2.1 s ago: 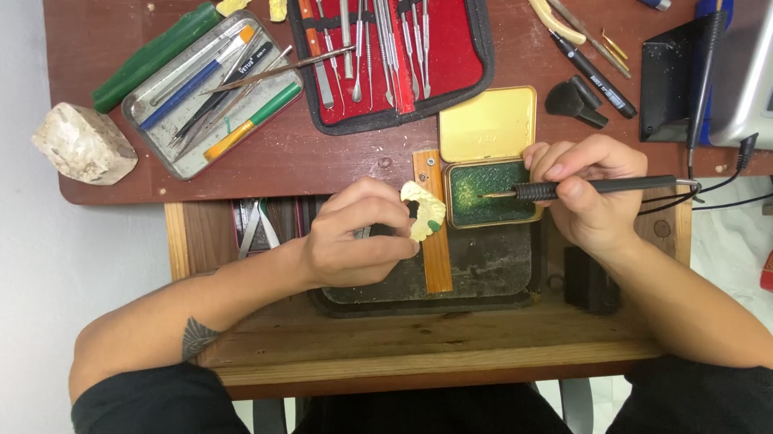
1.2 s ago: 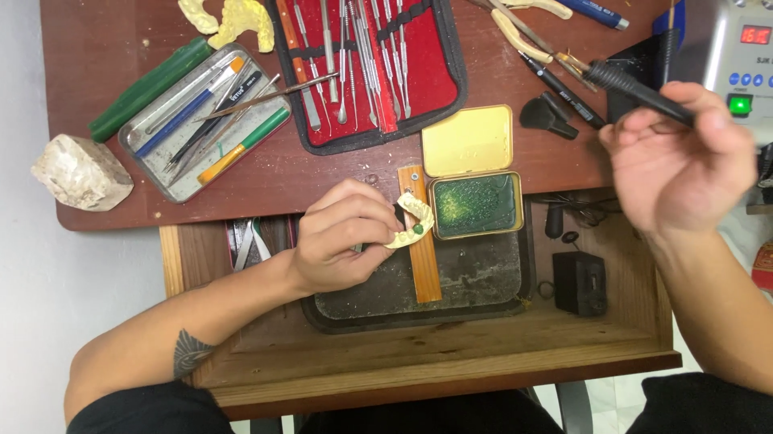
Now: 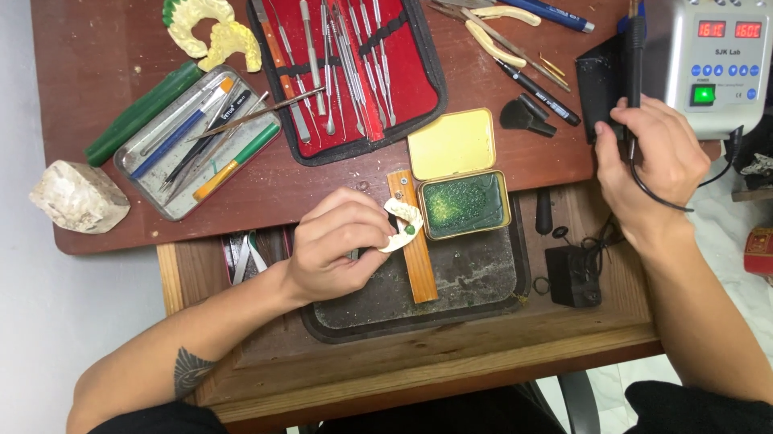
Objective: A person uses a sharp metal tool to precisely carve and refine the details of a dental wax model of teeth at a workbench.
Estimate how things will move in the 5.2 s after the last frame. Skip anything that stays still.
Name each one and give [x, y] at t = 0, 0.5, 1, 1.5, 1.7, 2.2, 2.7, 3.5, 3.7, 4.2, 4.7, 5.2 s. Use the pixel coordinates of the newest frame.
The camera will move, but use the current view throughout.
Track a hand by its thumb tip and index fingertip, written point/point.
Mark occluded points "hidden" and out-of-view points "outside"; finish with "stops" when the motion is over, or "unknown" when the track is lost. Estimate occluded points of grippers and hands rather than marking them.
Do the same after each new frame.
black corded electric wax pen: [633, 84] [628, 78] [606, 106] [605, 117] [592, 121] [580, 119] [591, 126] [580, 130] [577, 128] [566, 141] stops
left hand: [393, 231]/[387, 241] [392, 232]/[388, 241] [396, 239]/[387, 248] [399, 242]/[392, 250] [404, 245]/[394, 252] [405, 246]/[395, 253] [403, 245]/[393, 249] [400, 243]/[391, 250] [401, 243]/[392, 250] [406, 246]/[389, 241] [393, 252]/[373, 231] [384, 231]/[394, 198]
right hand: [608, 117]/[615, 116] [628, 157]/[615, 133] [589, 139]/[604, 132] [587, 164]/[588, 211] [563, 191]/[569, 257] [561, 154]/[570, 136] [580, 156]/[574, 154] [570, 161]/[594, 169] [565, 162]/[597, 171] [598, 147]/[619, 168] [564, 73]/[571, 75] [505, 41]/[562, 51]

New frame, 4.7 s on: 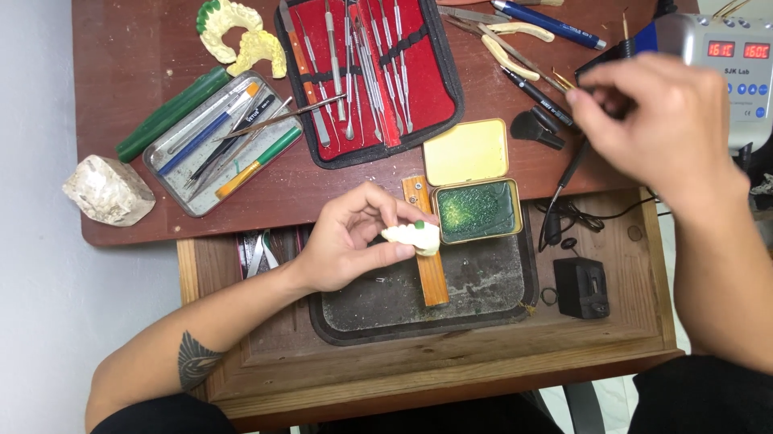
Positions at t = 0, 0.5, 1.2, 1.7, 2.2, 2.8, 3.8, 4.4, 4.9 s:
yellow dental arch model with one green wax tooth: [415, 236] [408, 226] [421, 241] [411, 240] [407, 213] [447, 215] [518, 213] [509, 228] [510, 230]
silver metal carving scalpel: [335, 63] [335, 63] [335, 63] hidden hidden [604, 246] [659, 275] [653, 282] [655, 283]
left hand: [410, 251]/[391, 230] [400, 230]/[411, 199] [419, 262]/[435, 212] [409, 260]/[423, 217] [401, 233]/[401, 194] [450, 261]/[439, 189] [508, 256]/[512, 201] [503, 271]/[513, 215] [503, 269]/[513, 221]
right hand: [578, 85]/[584, 87] [520, 54]/[576, 64] [367, 49]/[365, 53] [352, 56]/[330, 53] unknown

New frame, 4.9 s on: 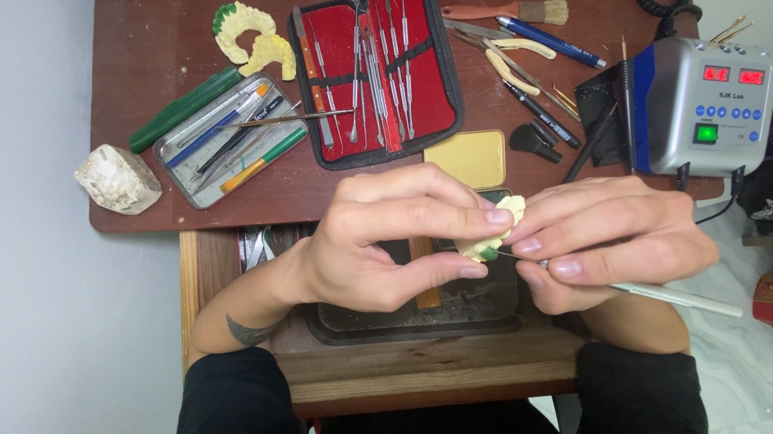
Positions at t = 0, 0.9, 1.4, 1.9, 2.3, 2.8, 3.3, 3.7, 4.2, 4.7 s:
yellow dental arch model with one green wax tooth: [495, 230] [488, 236] [491, 239] [501, 235] [507, 231] stops
silver metal carving scalpel: [628, 287] [625, 309] [608, 322] [636, 312] [633, 314] [634, 311] [632, 312] [625, 314] [596, 323] [613, 320]
left hand: [487, 268]/[497, 221] [487, 277]/[495, 219] [488, 284]/[498, 218] [489, 278]/[500, 221] [482, 265]/[493, 207] [481, 267]/[496, 212] [482, 270]/[495, 215] [479, 272]/[492, 220] [482, 275]/[494, 217] [479, 267]/[491, 212]
right hand: [513, 261]/[558, 266] [498, 273]/[544, 278] [502, 279]/[541, 283] [526, 277]/[567, 287] [526, 270]/[568, 284] [524, 268]/[564, 280] [519, 269]/[559, 280] [510, 268]/[549, 281] [510, 277]/[541, 291] [512, 273]/[557, 289]

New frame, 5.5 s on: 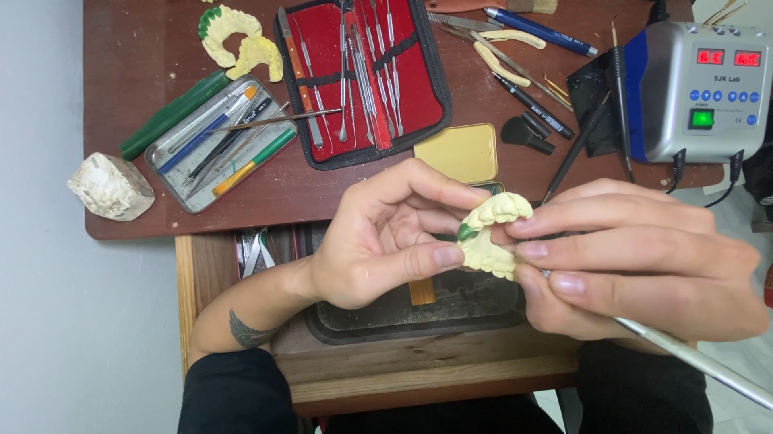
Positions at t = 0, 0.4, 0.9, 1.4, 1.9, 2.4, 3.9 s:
yellow dental arch model with one green wax tooth: [488, 231] [485, 245] [489, 245] [488, 249] [491, 252] [491, 256] [495, 260]
silver metal carving scalpel: [646, 332] [650, 290] [643, 317] [641, 315] [640, 315] [640, 321] [646, 314]
left hand: [457, 254]/[477, 200] [450, 243]/[485, 189] [451, 248]/[485, 204] [454, 253]/[486, 209] [457, 257]/[488, 212] [455, 259]/[487, 218] [461, 269]/[488, 225]
right hand: [502, 270]/[543, 283] [533, 264]/[585, 258] [502, 270]/[528, 263] [498, 264]/[531, 269] [497, 256]/[530, 276] [500, 260]/[531, 277] [498, 271]/[543, 285]

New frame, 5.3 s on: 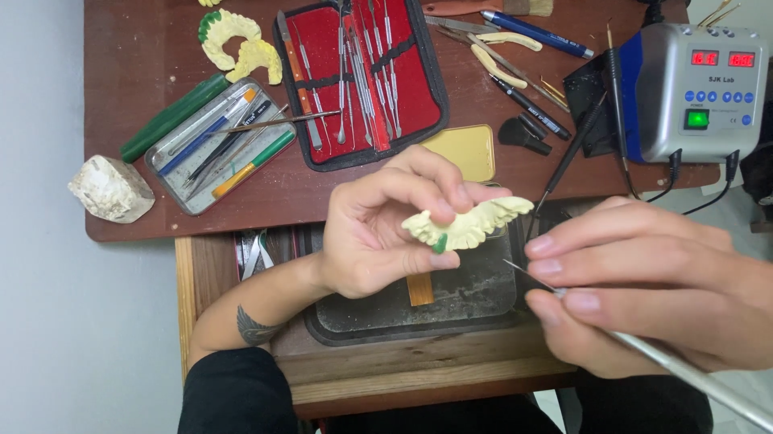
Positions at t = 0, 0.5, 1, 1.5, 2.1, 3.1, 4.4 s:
yellow dental arch model with one green wax tooth: [466, 225] [456, 223] [431, 214] [434, 242] [453, 270] [457, 270] [451, 266]
silver metal carving scalpel: [640, 346] [628, 318] [590, 315] [621, 297] [621, 307] [624, 308] [600, 332]
left hand: [452, 261]/[450, 215] [472, 272]/[470, 235] [459, 231]/[434, 196] [458, 245]/[449, 202] [444, 263]/[461, 228] [449, 264]/[462, 227] [440, 256]/[462, 225]
right hand: [531, 297]/[570, 297] [500, 284]/[530, 263] [479, 276]/[508, 275] [501, 282]/[531, 278] [489, 277]/[525, 285] [485, 282]/[518, 282] [485, 280]/[519, 288]

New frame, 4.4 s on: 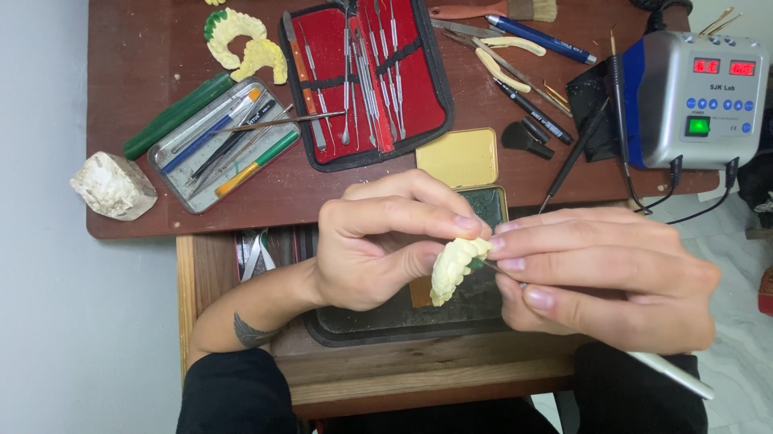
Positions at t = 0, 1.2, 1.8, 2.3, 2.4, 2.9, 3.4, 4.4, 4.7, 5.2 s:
yellow dental arch model with one green wax tooth: [457, 266] [450, 258] [444, 248] [459, 233] [460, 232] [462, 234] [463, 238] stops
silver metal carving scalpel: [604, 334] [594, 331] [621, 315] [614, 319] [614, 320] [612, 324] [613, 345] [609, 359] stops
left hand: [446, 257]/[468, 226] [453, 252]/[457, 217] [466, 251]/[463, 212] [459, 239]/[482, 185] [460, 237]/[485, 184] [463, 242]/[495, 180] [467, 248]/[497, 182] [468, 253]/[507, 193] stops
right hand: [490, 282]/[524, 289] [502, 285]/[509, 263] [500, 271]/[544, 291] [486, 284]/[536, 298] [491, 290]/[536, 298] [487, 289]/[530, 299] [487, 293]/[526, 305] [497, 306]/[517, 305] [506, 304]/[512, 299] [503, 305]/[507, 299]

